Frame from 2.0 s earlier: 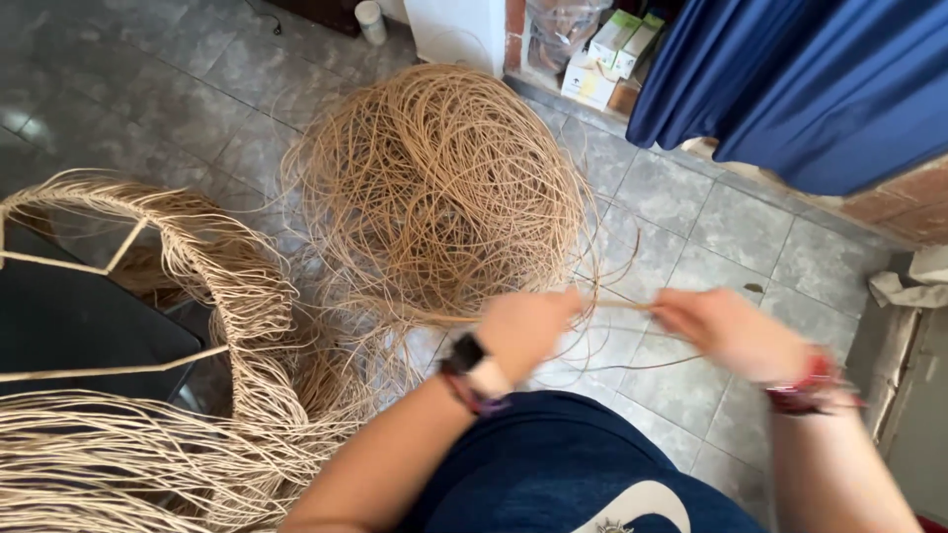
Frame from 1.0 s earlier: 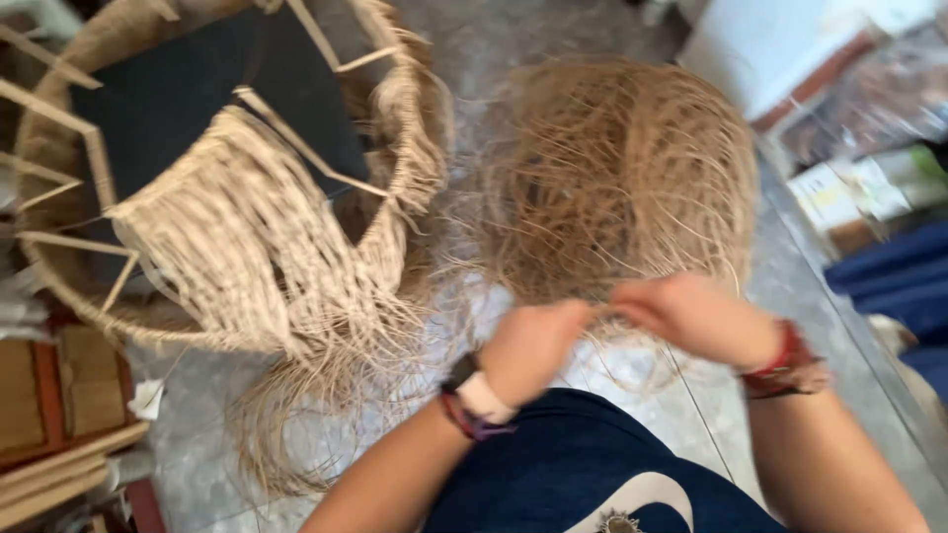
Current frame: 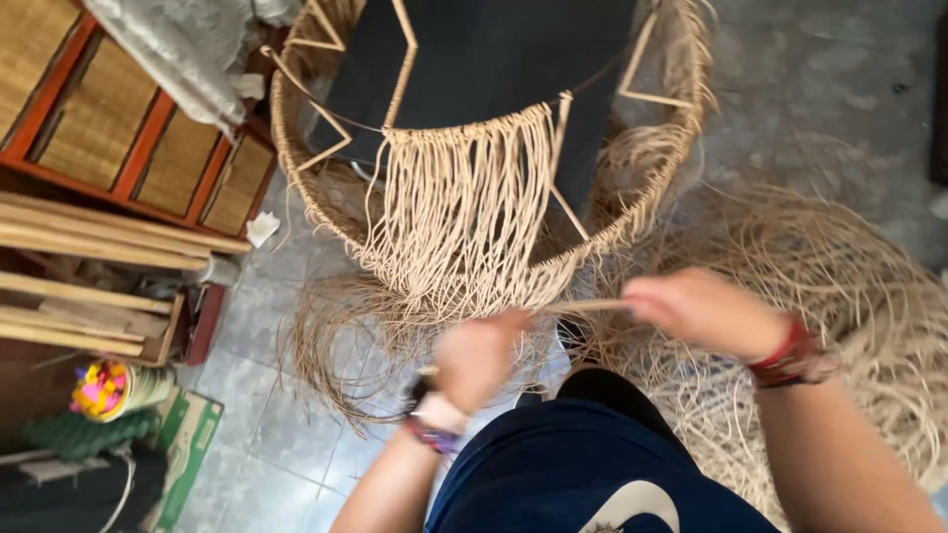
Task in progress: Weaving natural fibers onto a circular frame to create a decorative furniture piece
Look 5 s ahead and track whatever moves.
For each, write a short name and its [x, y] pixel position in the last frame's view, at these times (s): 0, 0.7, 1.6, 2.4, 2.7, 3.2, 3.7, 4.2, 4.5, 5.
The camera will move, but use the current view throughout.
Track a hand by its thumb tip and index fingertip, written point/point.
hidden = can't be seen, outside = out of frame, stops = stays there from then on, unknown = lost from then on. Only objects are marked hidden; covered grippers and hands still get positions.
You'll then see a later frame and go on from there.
thin bunch of tan fiber strands: [578, 306] [599, 218] [597, 205] [538, 131] [565, 140] [582, 126] [572, 142] [575, 168] stops
left hand: [511, 335]/[522, 321] [611, 233]/[593, 196] [578, 219]/[583, 218] [577, 165]/[549, 138] [580, 173]/[584, 167] [567, 119]/[564, 125] [592, 174]/[590, 161] [586, 192]/[595, 185] [606, 184]/[616, 205] [587, 177]/[600, 191]
right hand: [638, 310]/[623, 306] [629, 209]/[616, 219] [630, 192]/[593, 192] [547, 111]/[549, 121] [578, 137]/[562, 95] [598, 145]/[601, 147] [595, 148]/[590, 157] [579, 155]/[581, 154] [581, 153]/[579, 158] [579, 159]/[573, 158]

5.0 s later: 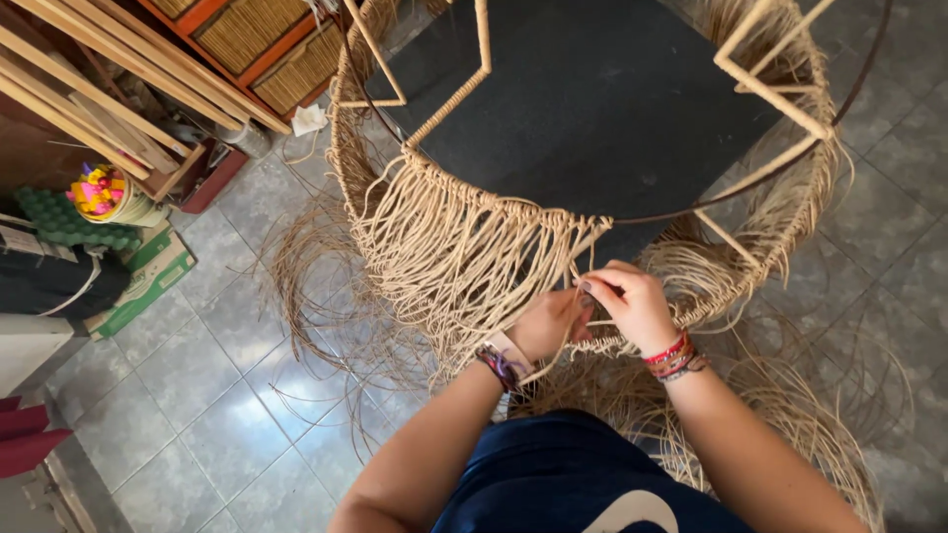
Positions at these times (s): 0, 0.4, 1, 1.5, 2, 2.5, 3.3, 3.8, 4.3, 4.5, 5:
thin bunch of tan fiber strands: [576, 284] [570, 288] [565, 305] [568, 289] [568, 307] [569, 312] [570, 298] [572, 288] [576, 267] [586, 239] [587, 219]
left hand: [585, 300]/[589, 322] [586, 308]/[579, 323] [582, 373]/[576, 393] [574, 305]/[581, 313] [606, 396]/[594, 405] [602, 382]/[597, 392] [580, 325]/[592, 357] [575, 329]/[556, 339] [581, 271]/[567, 271] [574, 213]/[579, 217] [577, 159]/[576, 178]
right hand: [586, 281]/[581, 276] [585, 287]/[578, 278] [580, 288]/[577, 278] [579, 288]/[574, 277] [584, 283]/[576, 277] [580, 286]/[573, 281] [579, 283]/[568, 279] [591, 283]/[578, 279] [592, 276]/[577, 286] [606, 274]/[591, 263] [610, 291]/[599, 285]

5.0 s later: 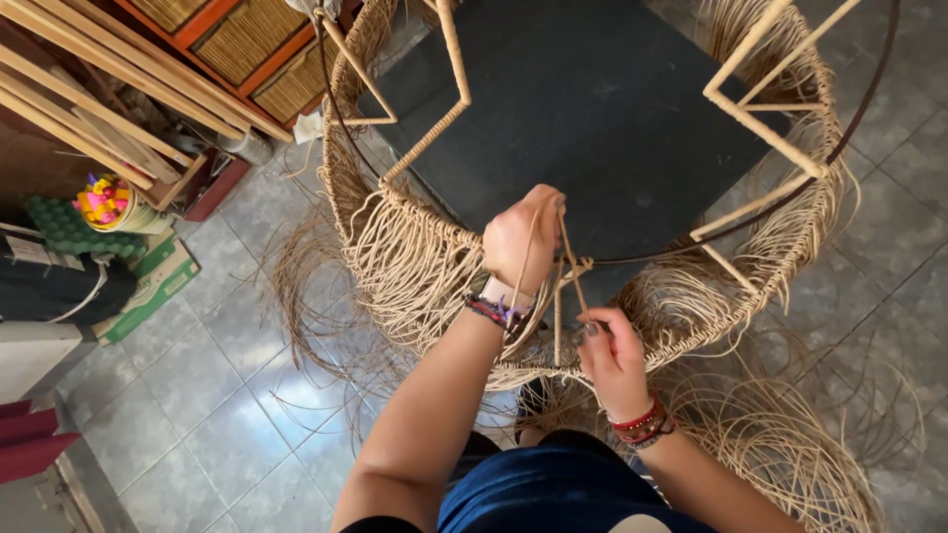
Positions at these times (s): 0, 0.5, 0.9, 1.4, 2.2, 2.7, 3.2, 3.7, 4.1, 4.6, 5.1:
thin bunch of tan fiber strands: [569, 255] [569, 284] [565, 272] [563, 273] [552, 275] [553, 276] [558, 281] [570, 279] [572, 279] [575, 273] [570, 269]
left hand: [557, 196]/[557, 214] [557, 202]/[557, 210] [564, 239]/[553, 244] [578, 251]/[564, 243] [562, 265]/[565, 252] [562, 262]/[557, 257] [580, 254]/[566, 247] [590, 252]/[572, 247] [572, 261]/[566, 255] [563, 269]/[561, 264] [561, 270]/[553, 264]
right hand: [594, 328]/[582, 321] [599, 330]/[586, 321] [579, 304]/[560, 299] [570, 273]/[557, 280] [568, 270]/[579, 290] [565, 276]/[570, 294] [572, 270]/[588, 299] [577, 272]/[588, 303] [573, 305]/[579, 285] [581, 262]/[566, 252] [572, 266]/[569, 259]

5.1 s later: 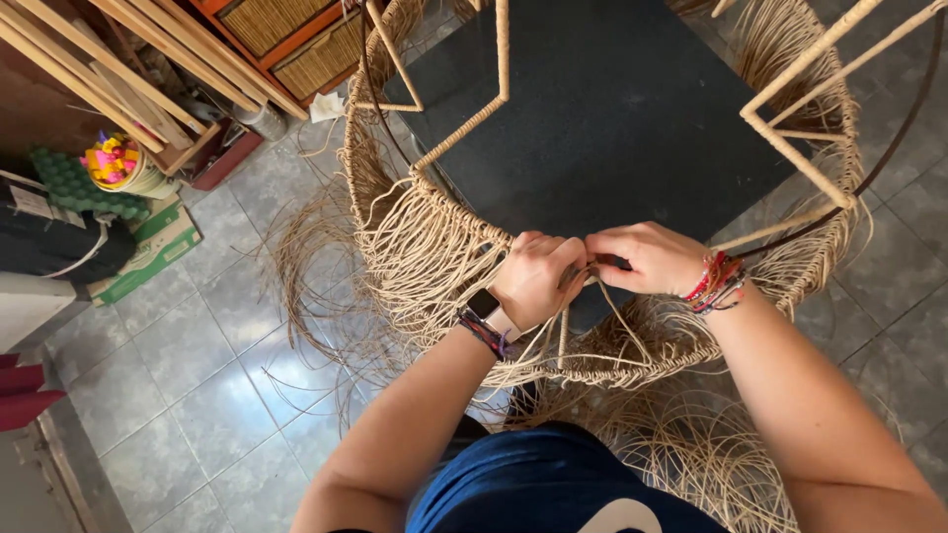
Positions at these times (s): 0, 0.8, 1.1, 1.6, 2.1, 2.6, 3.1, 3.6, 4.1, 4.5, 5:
thin bunch of tan fiber strands: [592, 275] [591, 272] [591, 268] [590, 263] [592, 277] [589, 276] [578, 299] [575, 300] [542, 321] hidden hidden
left hand: [583, 275]/[577, 268] [583, 274]/[572, 261] [583, 272]/[574, 260] [577, 273]/[567, 259] [580, 265]/[588, 255] [586, 227]/[585, 229] [580, 323]/[610, 345] [570, 321]/[587, 324] [448, 389]/[457, 382] outside outside
right hand: [594, 272]/[591, 265] [595, 256]/[592, 259] [600, 258]/[600, 259] [602, 249]/[606, 256] [647, 281]/[650, 288] [595, 323]/[578, 336] [565, 382]/[570, 392] [595, 267]/[590, 259] [622, 372]/[620, 341] outside outside

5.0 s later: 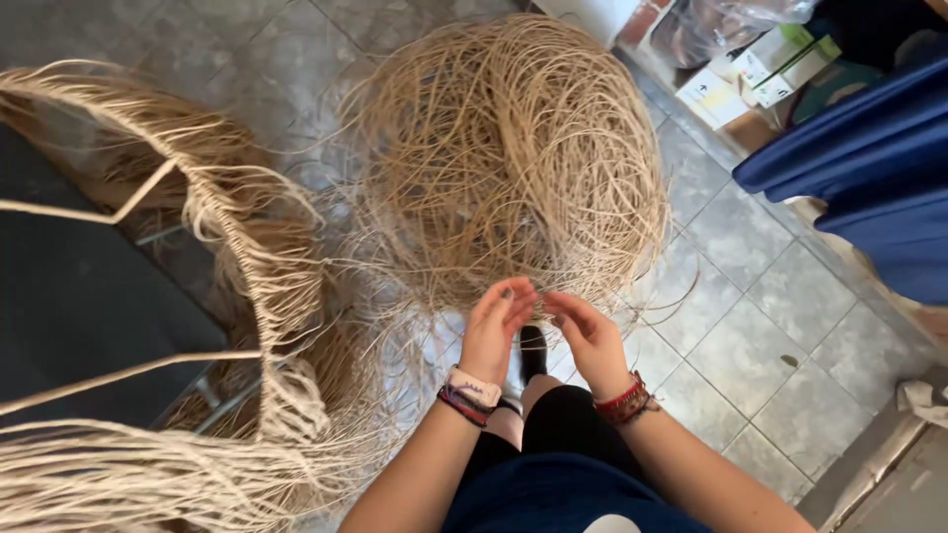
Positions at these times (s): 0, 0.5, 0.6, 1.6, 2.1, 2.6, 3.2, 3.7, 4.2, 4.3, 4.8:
thin bunch of tan fiber strands: hidden hidden hidden [625, 336] [772, 428] [795, 473] [796, 478] [782, 509] [750, 447] [769, 434] [757, 414]
left hand: [510, 291]/[525, 280] [563, 256]/[582, 254] [561, 256]/[579, 256] [611, 325]/[633, 350] [753, 445]/[743, 450] [751, 310]/[773, 316] [782, 387]/[819, 397] [727, 532]/[704, 532] [738, 305]/[765, 316] [784, 367]/[796, 378] [763, 335]/[781, 345]
right hand: [562, 319]/[551, 293] [617, 261]/[619, 262] [609, 261]/[611, 264] [634, 347]/[626, 370] [815, 455]/[733, 424] outside [800, 517]/[779, 526] [839, 445]/[811, 442] [789, 530]/outside [781, 478]/[753, 500] [774, 454]/[751, 470]

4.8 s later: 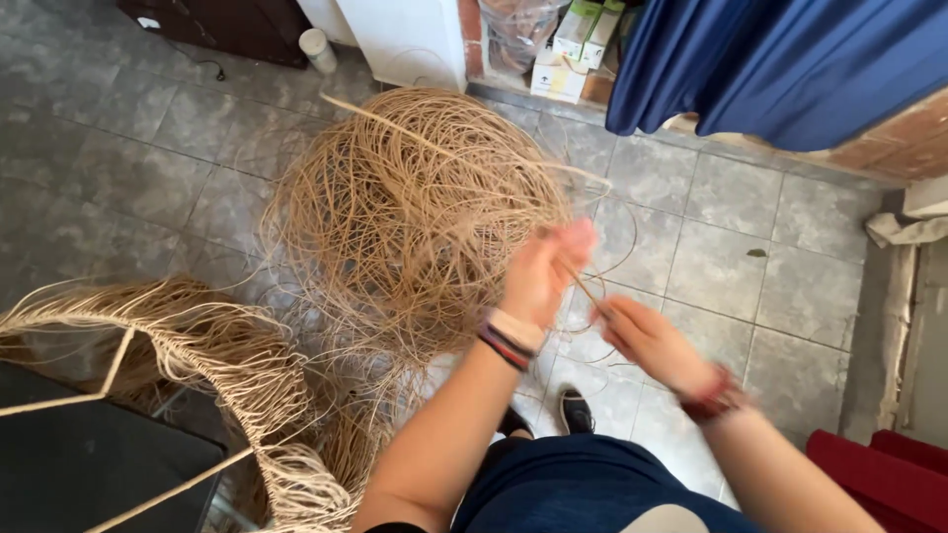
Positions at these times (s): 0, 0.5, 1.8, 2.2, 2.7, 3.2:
thin bunch of tan fiber strands: [582, 286] [545, 278] [608, 316] [629, 287] [617, 313] [583, 349]
left hand: [550, 226]/[570, 227] [542, 259]/[561, 270] [561, 319]/[549, 332] [513, 315]/[513, 323] [506, 382]/[507, 381] [502, 431]/[507, 431]
right hand: [611, 309]/[604, 331] [592, 277]/[569, 278] [666, 308]/[663, 317] [770, 296]/[772, 309] [756, 279]/[767, 288] [677, 307]/[682, 313]

